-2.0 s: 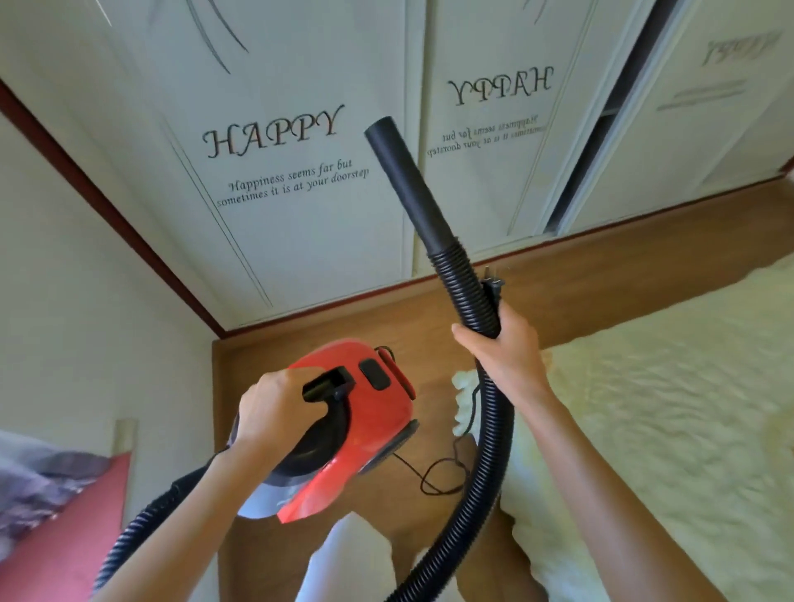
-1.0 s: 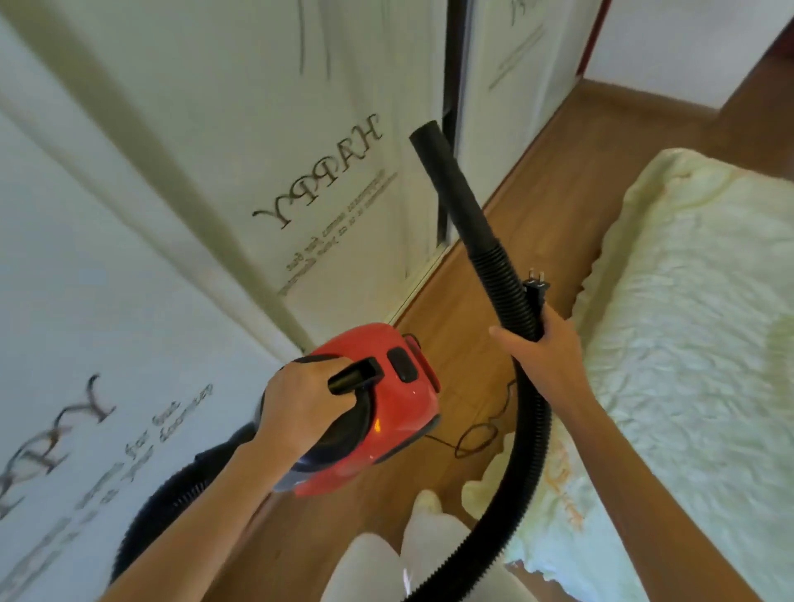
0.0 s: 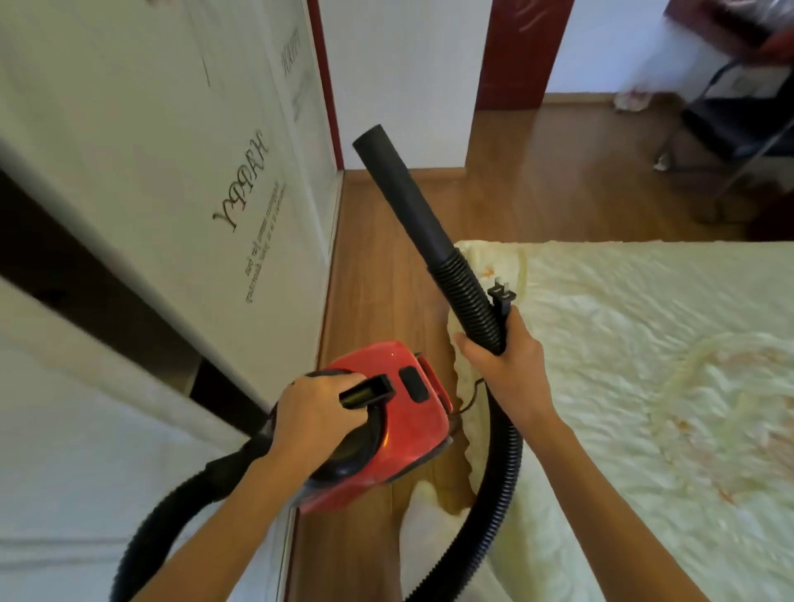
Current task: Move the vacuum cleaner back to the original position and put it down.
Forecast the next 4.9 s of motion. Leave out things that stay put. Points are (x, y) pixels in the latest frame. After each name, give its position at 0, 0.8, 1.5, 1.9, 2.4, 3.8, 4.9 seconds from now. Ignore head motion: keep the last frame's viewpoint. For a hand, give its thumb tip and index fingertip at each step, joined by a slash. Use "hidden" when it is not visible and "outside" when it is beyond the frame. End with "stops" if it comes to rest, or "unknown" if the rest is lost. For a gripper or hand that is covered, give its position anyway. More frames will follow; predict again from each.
red and black vacuum cleaner: (372, 422) (386, 224) (385, 130) (382, 113) (378, 118) (387, 217) (385, 219)
black ribbed vacuum hose: (504, 453) (472, 223) (468, 121) (455, 97) (452, 90) (390, 181) (410, 176)
black power cord with plug: (501, 298) (458, 86) (447, 23) (430, 19) (417, 39) (385, 160) (374, 188)
left hand: (367, 400)/(371, 379) (386, 159)/(392, 152) (389, 67)/(392, 62) (385, 53)/(386, 54) (379, 65)/(378, 67) (386, 182)/(381, 186) (389, 186)/(381, 188)
right hand: (459, 337)/(479, 315) (437, 108)/(450, 99) (437, 37)/(442, 28) (424, 30)/(426, 23) (415, 44)/(417, 43) (389, 162)/(389, 161) (378, 188)/(378, 185)

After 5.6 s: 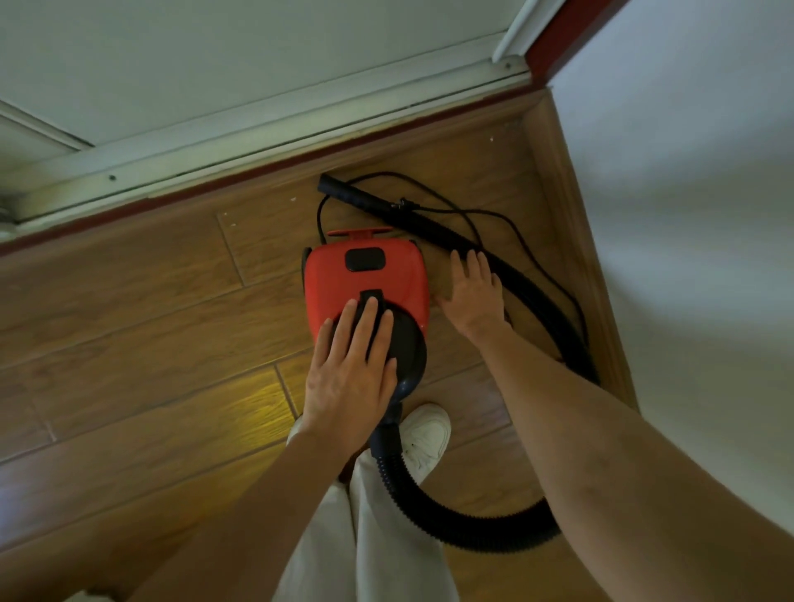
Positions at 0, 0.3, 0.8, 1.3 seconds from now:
left hand: (388, 353)/(377, 311) (387, 378)/(370, 320) unknown
right hand: (436, 292)/(460, 249) (452, 340)/(482, 283) unknown

